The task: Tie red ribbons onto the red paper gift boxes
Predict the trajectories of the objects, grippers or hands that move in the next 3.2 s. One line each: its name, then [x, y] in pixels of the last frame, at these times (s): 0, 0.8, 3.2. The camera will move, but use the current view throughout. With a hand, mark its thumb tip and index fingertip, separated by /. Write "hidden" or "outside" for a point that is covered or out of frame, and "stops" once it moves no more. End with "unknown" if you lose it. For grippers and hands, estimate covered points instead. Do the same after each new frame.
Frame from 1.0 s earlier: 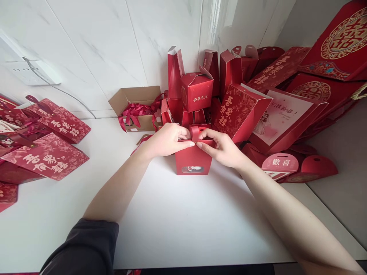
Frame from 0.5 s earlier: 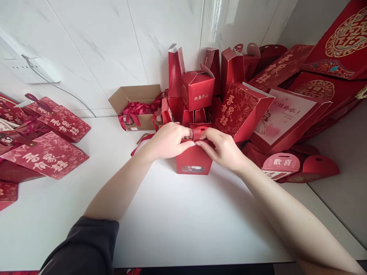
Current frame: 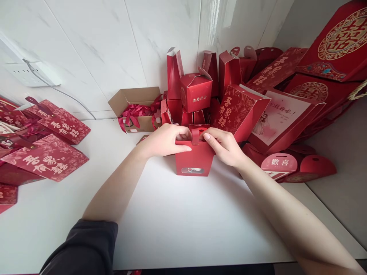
red paper gift box with window and ribbon loop: [194, 157] [192, 158] [155, 190]
left hand: [192, 148]/[193, 144] [192, 146]/[190, 146] [152, 163]/[160, 147]
right hand: [205, 136]/[204, 145] [199, 148]/[197, 147] [193, 143]/[192, 159]

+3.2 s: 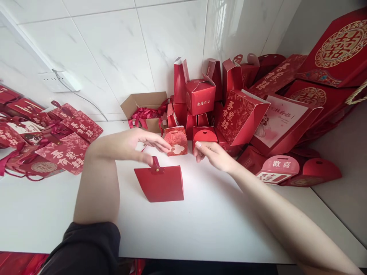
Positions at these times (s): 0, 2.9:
left hand: [159, 158]/[166, 145] [108, 129]/[103, 128]
right hand: [196, 143]/[195, 158] [183, 162]/[186, 171]

